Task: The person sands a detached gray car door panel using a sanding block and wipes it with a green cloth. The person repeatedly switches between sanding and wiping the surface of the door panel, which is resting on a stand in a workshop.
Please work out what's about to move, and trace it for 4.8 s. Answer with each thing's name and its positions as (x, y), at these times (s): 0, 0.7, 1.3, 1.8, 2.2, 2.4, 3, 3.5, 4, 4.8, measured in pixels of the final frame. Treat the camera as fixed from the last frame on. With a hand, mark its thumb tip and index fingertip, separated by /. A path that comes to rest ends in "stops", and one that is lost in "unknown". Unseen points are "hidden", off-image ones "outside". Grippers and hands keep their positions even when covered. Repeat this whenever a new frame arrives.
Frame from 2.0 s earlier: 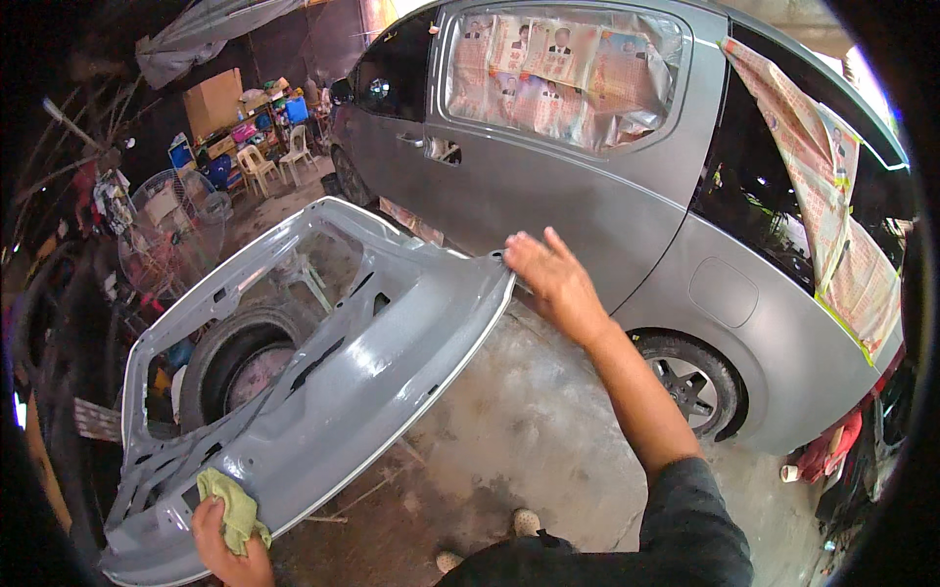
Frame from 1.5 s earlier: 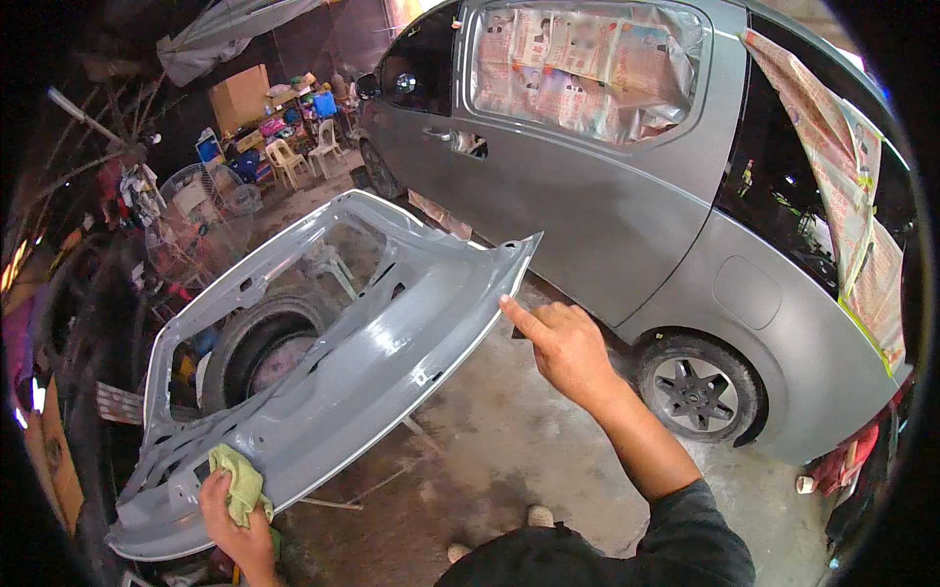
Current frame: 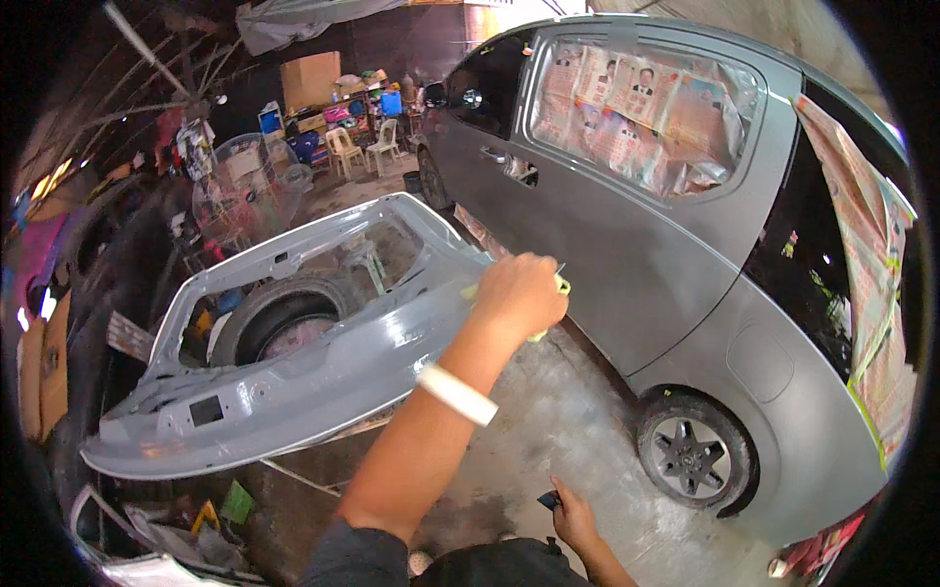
green cloth: (555, 293) (445, 354) (356, 381) (389, 367) (472, 317) (493, 294) (351, 364) stops
dark sanding block: (549, 500) (558, 482) (591, 435) (615, 259) (486, 277) (484, 271) (486, 284) (487, 284) (533, 276) (542, 275)
left hand: (553, 297)/(543, 280) (447, 355)/(435, 333) (367, 383)/(349, 363) (397, 368)/(393, 344) (473, 318)/(466, 296) (494, 296)/(482, 277) (387, 358)/(318, 361) (515, 301)/(456, 326) (553, 303)/(536, 321) (549, 292)/(524, 306)
right hand: (559, 507)/(553, 481) (564, 486)/(557, 471) (584, 435)/(588, 429) (602, 262)/(606, 255) (492, 288)/(483, 279) (495, 286)/(480, 279) (490, 297)/(477, 283) (488, 297)/(480, 278) (526, 273)/(517, 270) (552, 260)/(528, 279)

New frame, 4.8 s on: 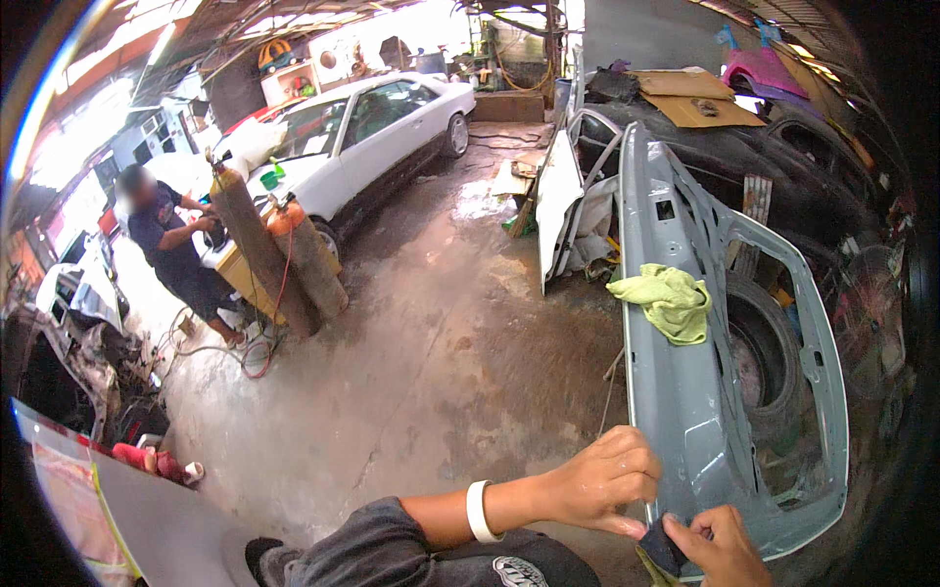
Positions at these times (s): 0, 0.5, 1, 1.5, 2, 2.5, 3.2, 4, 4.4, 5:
dark sanding block: (664, 549) (661, 537) (669, 526) (675, 529) (657, 553) (637, 578) (653, 583) (686, 567) (693, 556) (683, 549)
left hand: (639, 542)/(647, 493) (635, 541)/(646, 493) (633, 549)/(684, 444) (633, 547)/(688, 443) (637, 558)/(689, 475) outside/(643, 521) outside/(635, 512) outside/(654, 501) (659, 574)/(667, 501) (647, 567)/(660, 502)
right hand: (671, 581)/(674, 521) (678, 561)/(672, 519) (679, 536)/(673, 504) (678, 555)/(680, 521) (687, 569)/(679, 535) (669, 576)/(654, 541) (677, 566)/(660, 552) (702, 555)/(680, 542) (718, 535)/(695, 526) (694, 546)/(681, 524)

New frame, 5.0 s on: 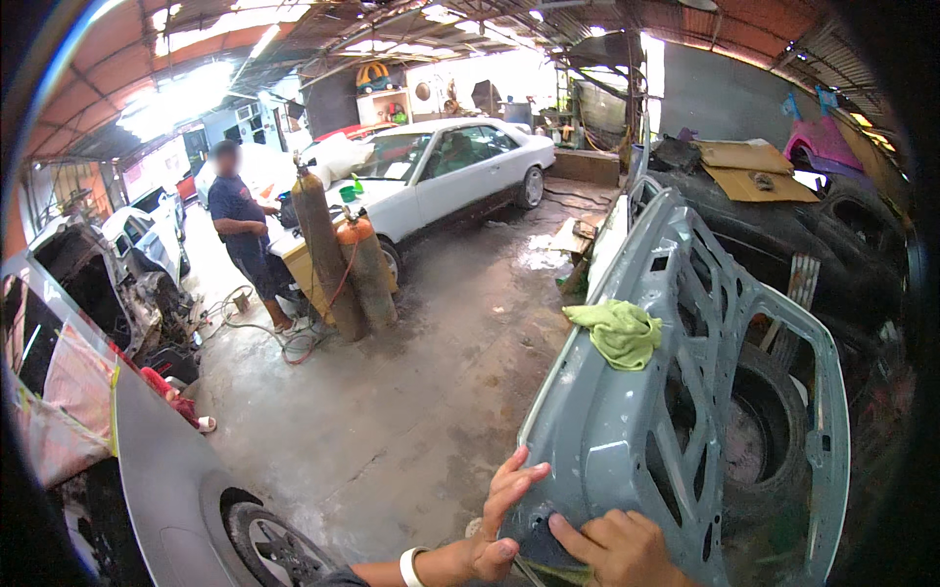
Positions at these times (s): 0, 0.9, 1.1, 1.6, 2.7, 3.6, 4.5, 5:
dark sanding block: (554, 552) (547, 514) (572, 530) (546, 557) (536, 550) (567, 586) (511, 574) (554, 582)
left hand: (502, 544)/(525, 478) (502, 552)/(516, 473) (494, 549)/(500, 471) (490, 541)/(510, 470) (486, 537)/(506, 465) (490, 541)/(505, 476) (453, 558)/(513, 477) (486, 563)/(528, 472)
right hand: (572, 559)/(553, 520) (544, 531)/(536, 501) (556, 541)/(557, 513) (538, 565)/(554, 529) (551, 576)/(556, 526) outside/(573, 556) (505, 584)/(509, 540) outside/(531, 561)

